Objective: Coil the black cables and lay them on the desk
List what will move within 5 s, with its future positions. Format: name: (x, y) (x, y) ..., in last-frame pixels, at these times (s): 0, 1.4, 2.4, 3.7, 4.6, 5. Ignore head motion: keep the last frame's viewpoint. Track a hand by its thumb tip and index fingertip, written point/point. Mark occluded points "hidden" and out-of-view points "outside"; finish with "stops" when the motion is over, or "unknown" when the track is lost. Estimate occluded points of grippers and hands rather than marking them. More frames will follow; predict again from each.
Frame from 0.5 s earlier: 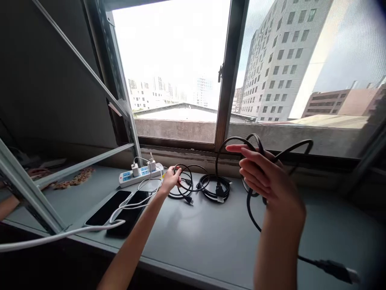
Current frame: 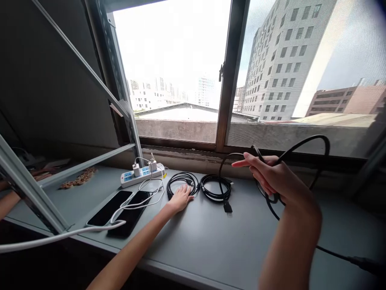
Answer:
thick black HDMI cable: (279, 171) (234, 178) (236, 157) (221, 180) (216, 175) (226, 173)
thin coiled black cable: (183, 185) (175, 181) stops
left hand: (194, 197)/(191, 188) (220, 165)/(229, 151) unknown
right hand: (243, 153)/(248, 178) (229, 150)/(224, 168) (351, 157)/(329, 138) (229, 160)/(219, 145) (219, 169)/(216, 163) (225, 158)/(223, 160)

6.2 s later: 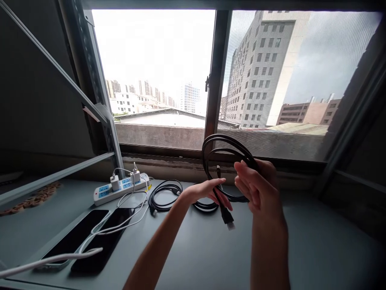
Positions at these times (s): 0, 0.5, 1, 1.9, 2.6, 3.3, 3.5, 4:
thick black HDMI cable: (229, 168) (244, 155) (218, 149) (212, 170) (194, 164) (202, 171) (206, 175) (207, 195)
left hand: (227, 178)/(230, 205) (222, 164)/(228, 173) (196, 147)/(198, 148) (204, 153)/(193, 167) (173, 148)/(172, 167) (190, 147)/(181, 163) (200, 173)/(195, 172) (199, 187)/(195, 185)
right hand: (233, 163)/(254, 190) (273, 166)/(288, 196) (245, 149)/(245, 143) (225, 153)/(223, 147) (205, 165)/(211, 186) (213, 156)/(210, 147) (218, 163)/(216, 157) (213, 187)/(214, 183)

